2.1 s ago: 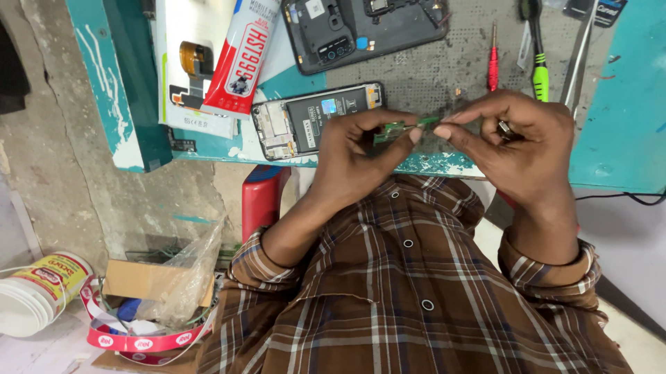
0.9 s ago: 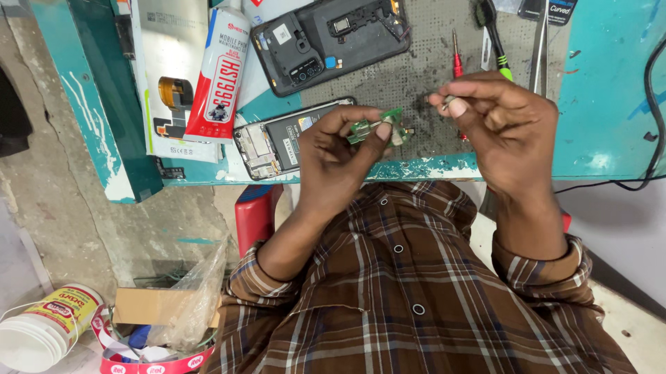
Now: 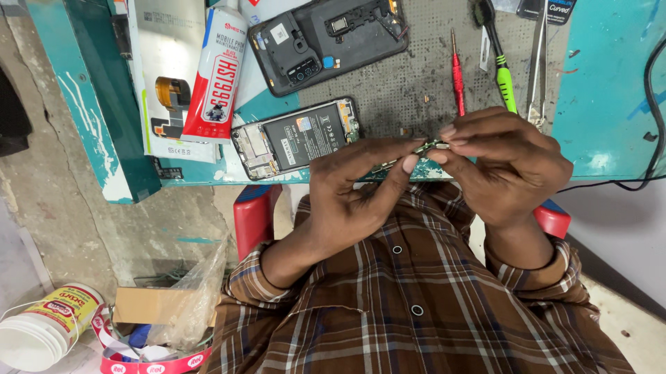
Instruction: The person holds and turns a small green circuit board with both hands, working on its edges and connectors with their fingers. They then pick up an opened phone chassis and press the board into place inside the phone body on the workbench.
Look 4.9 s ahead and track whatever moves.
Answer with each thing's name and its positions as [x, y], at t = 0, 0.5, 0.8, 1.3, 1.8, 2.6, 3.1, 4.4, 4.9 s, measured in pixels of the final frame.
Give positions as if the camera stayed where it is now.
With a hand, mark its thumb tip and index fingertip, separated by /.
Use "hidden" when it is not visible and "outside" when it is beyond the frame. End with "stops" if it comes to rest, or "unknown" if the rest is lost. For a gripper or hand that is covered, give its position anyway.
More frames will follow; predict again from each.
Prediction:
green circuit board: [404, 158] [406, 158] [408, 159] [414, 158] [423, 155] [430, 158] [437, 162] [404, 153] [401, 161]
left hand: [410, 161]/[416, 144] [412, 162]/[417, 147] [412, 164]/[419, 147] [415, 164]/[422, 147] [416, 166]/[420, 151] [420, 172]/[423, 156] [415, 180]/[423, 164] [408, 161]/[416, 139] [415, 167]/[418, 143]
right hand: [430, 154]/[456, 143] [430, 155]/[457, 145] [434, 154]/[466, 144] [437, 153]/[471, 141] [437, 155]/[470, 146] [446, 160]/[480, 148] [449, 164]/[482, 143] [443, 157]/[468, 126] [445, 156]/[475, 130]

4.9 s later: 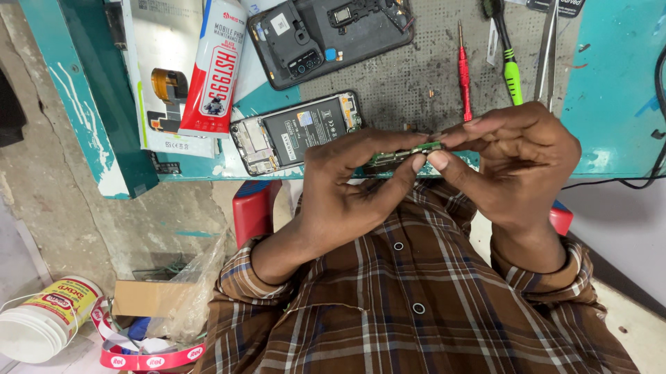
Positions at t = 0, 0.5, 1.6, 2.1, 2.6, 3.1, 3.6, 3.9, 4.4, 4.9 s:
green circuit board: [402, 156] [399, 159] [396, 141] [395, 132] [391, 127] [394, 135] [394, 136] [410, 131] [414, 127] [390, 120]
left hand: [416, 161]/[419, 138] [417, 161]/[417, 139] [411, 153]/[412, 122] [403, 141]/[408, 117] [397, 135]/[403, 108] [399, 144]/[404, 107] [401, 141]/[402, 96] [415, 139]/[411, 94] [420, 138]/[414, 98] [399, 127]/[390, 95]
right hand: [445, 151]/[477, 125] [440, 157]/[453, 138] [454, 124]/[452, 124] [418, 137]/[427, 121] [409, 134]/[423, 119] [413, 141]/[425, 127] [411, 136]/[424, 120] [431, 131]/[441, 121] [439, 134]/[448, 122] [434, 125]/[445, 109]

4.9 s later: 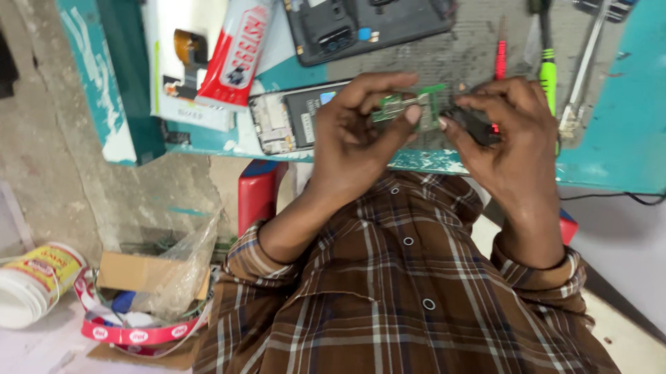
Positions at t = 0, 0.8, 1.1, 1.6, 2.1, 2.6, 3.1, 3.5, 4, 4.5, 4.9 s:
green circuit board: [408, 108] [421, 139] [423, 144] [423, 148] [422, 152] [426, 158] [415, 134] [417, 138] [416, 157] [399, 113] [381, 118]
left hand: [416, 116]/[411, 82] [426, 147]/[432, 122] [428, 154]/[437, 130] [429, 156]/[442, 131] [428, 159]/[439, 137] [427, 168]/[441, 151] [423, 143]/[417, 96] [423, 146]/[417, 102] [425, 160]/[431, 111] [414, 123]/[408, 90] [400, 125]/[389, 102]
right hand: [450, 119]/[464, 102] [452, 142]/[470, 126] [450, 147]/[472, 128] [458, 146]/[491, 123] [457, 146]/[492, 123] [456, 152]/[490, 117] [447, 134]/[471, 105] [450, 137]/[475, 108] [453, 146]/[480, 112] [525, 94]/[530, 78] [465, 120]/[470, 116]

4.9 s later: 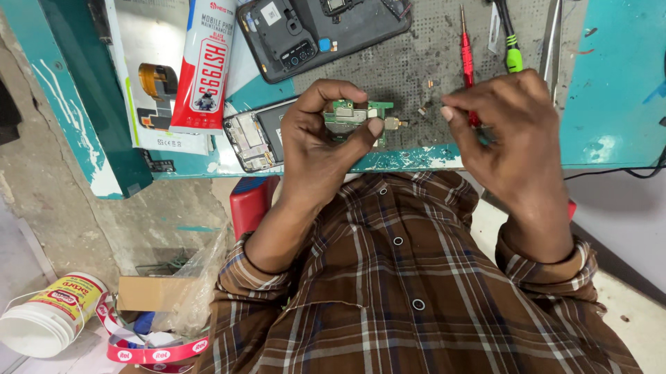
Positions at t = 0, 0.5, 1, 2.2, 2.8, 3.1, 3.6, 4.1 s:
green circuit board: [359, 118] [351, 115] [361, 113] [391, 139] [393, 140] [390, 124] [393, 129] [398, 135]
small camera module with flex connector: [425, 107] [453, 98] [484, 88] hidden hidden [455, 122] [428, 139] [427, 140]
left hand: [380, 123]/[365, 102] [374, 120]/[361, 94] [379, 120]/[378, 95] [407, 143]/[407, 124] [402, 147]/[400, 130] [404, 139]/[405, 107] [404, 143]/[398, 121] [412, 150]/[397, 118]
right hand: [446, 111]/[451, 106] [438, 107]/[443, 105] [482, 90]/[493, 82] [431, 136]/[468, 111] [423, 138]/[457, 116] [463, 121]/[508, 99] [441, 143]/[483, 115] [439, 143]/[485, 117]

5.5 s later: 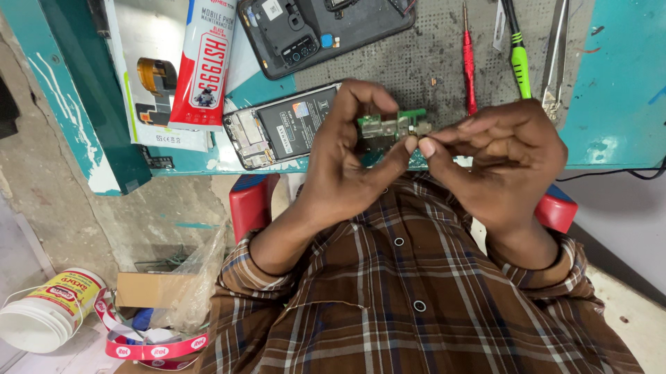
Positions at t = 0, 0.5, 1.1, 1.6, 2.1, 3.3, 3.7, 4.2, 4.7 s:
green circuit board: [393, 128] [360, 102] [392, 116] [401, 127] [401, 131] [387, 130] [377, 130] [360, 125] [362, 109]
small camera module with flex connector: [421, 136] [405, 122] [424, 115] hidden hidden hidden hidden hidden hidden
left hand: [412, 139]/[394, 109] [385, 114]/[368, 82] [393, 122]/[394, 109] [406, 136]/[403, 120] [411, 139]/[401, 126] [400, 125]/[399, 115] [391, 121]/[384, 123] [377, 111]/[369, 111] [385, 121]/[369, 96]
right hand: [432, 138]/[465, 122] [413, 130]/[413, 118] [425, 121]/[434, 112] [424, 124]/[454, 115] [422, 132]/[463, 113] [451, 120]/[475, 94] [452, 123]/[477, 98] [466, 88]/[467, 79] [444, 86]/[445, 81]

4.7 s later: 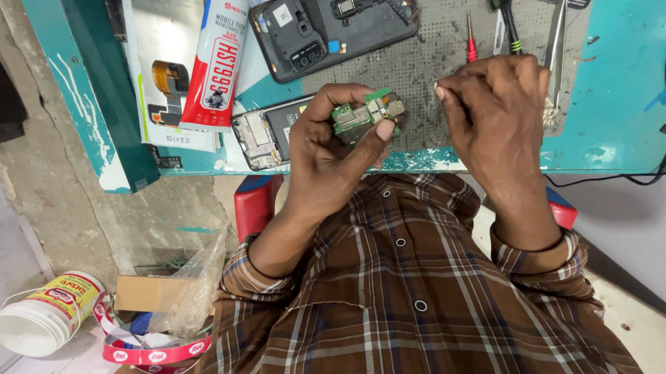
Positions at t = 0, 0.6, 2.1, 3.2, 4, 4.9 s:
green circuit board: [366, 115] [382, 137] [378, 125] [394, 149] stops
tiny black and copper camera module: [437, 85] [466, 98] [459, 111] [432, 136] stops
left hand: [388, 127]/[374, 103] [398, 157]/[383, 151] [388, 132]/[381, 95] [405, 146]/[402, 132] stops
right hand: [446, 95]/[447, 89] [475, 99]/[481, 88] [463, 115]/[469, 104] [434, 145]/[450, 130] stops

